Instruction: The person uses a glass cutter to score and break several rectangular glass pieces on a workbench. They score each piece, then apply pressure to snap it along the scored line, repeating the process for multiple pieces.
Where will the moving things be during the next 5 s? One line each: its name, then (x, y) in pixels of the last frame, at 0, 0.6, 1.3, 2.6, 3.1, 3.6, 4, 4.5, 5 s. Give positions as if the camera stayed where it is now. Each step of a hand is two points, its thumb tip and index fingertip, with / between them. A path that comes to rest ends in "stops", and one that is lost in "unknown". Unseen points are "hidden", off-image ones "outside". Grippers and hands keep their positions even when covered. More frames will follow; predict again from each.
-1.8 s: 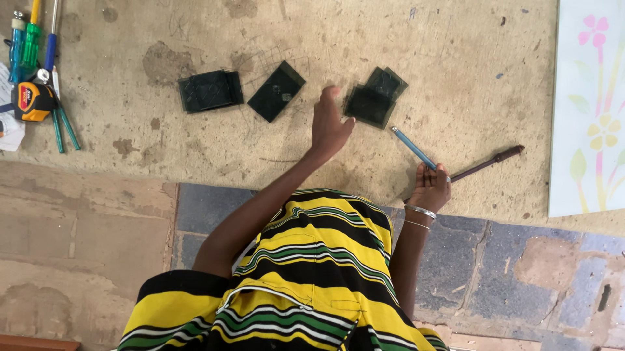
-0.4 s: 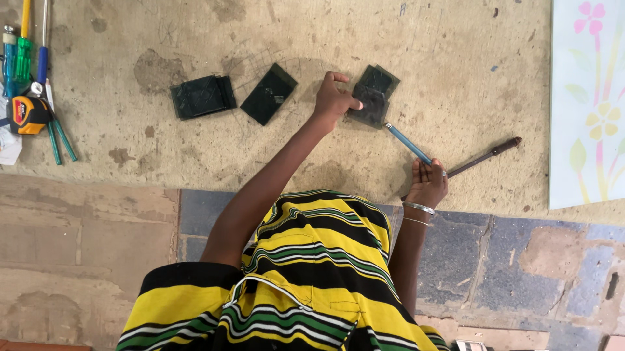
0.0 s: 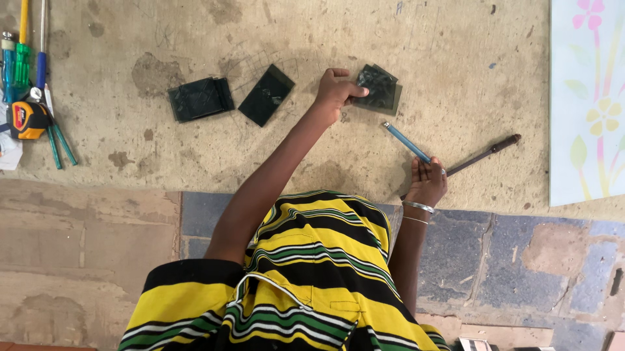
blue glass cutter: (411, 146) (410, 145) (413, 141) (416, 116) (413, 115) (411, 124) (405, 123) (415, 116) (413, 112)
stack of dark glass pieces: (379, 76) (379, 76) (379, 76) (371, 87) (368, 85) (368, 83) (369, 83) (366, 81) (375, 79)
left hand: (365, 92)/(347, 74) (361, 87)/(342, 69) (362, 97)/(346, 55) (357, 115)/(350, 75) (357, 116)/(348, 73) (355, 115)/(348, 72) (353, 114)/(346, 74) (357, 111)/(347, 67) (376, 103)/(363, 62)
right hand: (438, 162)/(433, 159) (437, 161)/(432, 157) (437, 157)/(434, 154) (439, 136)/(436, 133) (440, 133)/(435, 128) (439, 139)/(433, 136) (437, 139)/(429, 136) (441, 129)/(432, 127) (441, 130)/(434, 126)

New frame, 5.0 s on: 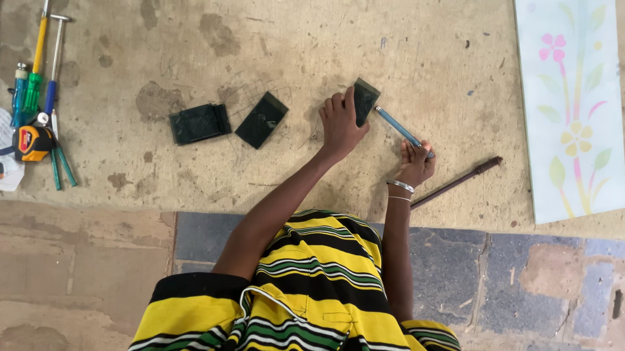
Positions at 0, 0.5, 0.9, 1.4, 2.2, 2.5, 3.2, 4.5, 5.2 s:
stack of dark glass pieces: (362, 101) (363, 98) (348, 110) (328, 131) (301, 129) (264, 115) (266, 112) (271, 107) (270, 114)
left hand: (366, 123)/(351, 87) (367, 118)/(354, 81) (345, 127)/(341, 91) (328, 153)/(319, 113) (306, 150)/(291, 113) (271, 135)/(247, 99) (273, 129)/(246, 92) (274, 125)/(254, 82) (272, 133)/(258, 94)

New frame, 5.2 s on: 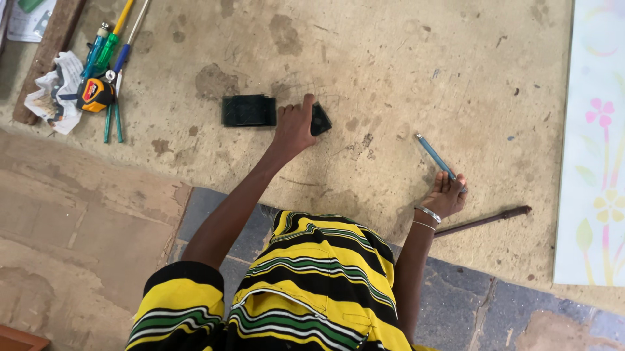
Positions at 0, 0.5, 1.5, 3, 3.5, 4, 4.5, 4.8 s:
blue glass cutter: (438, 160) (439, 155) (441, 152) (297, 101) (297, 105) (300, 105) stops
stack of dark glass pieces: (316, 119) (274, 111) (249, 106) (235, 110) (238, 111) (240, 111) stops
left hand: (313, 137)/(311, 98) (276, 134)/(277, 89) (244, 131)/(245, 74) (219, 112)/(192, 107) (226, 111)/(199, 102) (234, 113)/(203, 104) (240, 112)/(209, 104) (238, 113)/(209, 103)
right hand: (465, 180)/(460, 175) (466, 176)/(462, 171) (468, 171)/(463, 167) (328, 91)/(322, 93) (330, 95)/(323, 98) (330, 96)/(324, 98) (330, 94)/(324, 96) (335, 93)/(329, 95)

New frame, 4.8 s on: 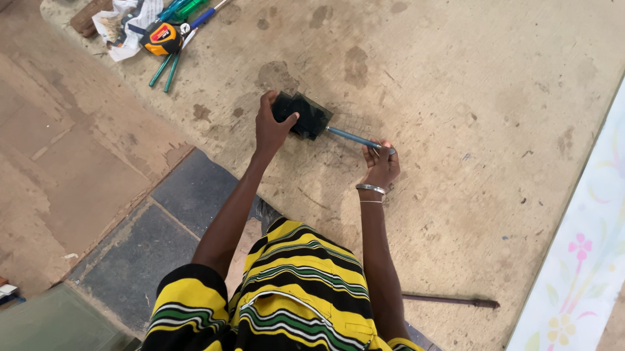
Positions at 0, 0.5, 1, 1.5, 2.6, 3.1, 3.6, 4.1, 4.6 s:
blue glass cutter: (357, 139) (358, 139) (356, 136) (353, 132) (395, 187) stops
stack of dark glass pieces: (303, 115) (303, 116) (303, 114) (303, 114) (316, 114) stops
left hand: (297, 114)/(276, 92) (296, 115)/(276, 93) (296, 114)/(276, 92) (295, 113)/(277, 93) (295, 131)/(328, 90) (297, 125)/(321, 98) (295, 129)/(320, 99) (294, 129)/(320, 98) (297, 129)/(315, 104)
right hand: (388, 145)/(381, 143) (387, 144)/(380, 141) (385, 143)/(377, 139) (376, 138)/(369, 133) (415, 202)/(412, 197) (413, 200)/(410, 195) stops

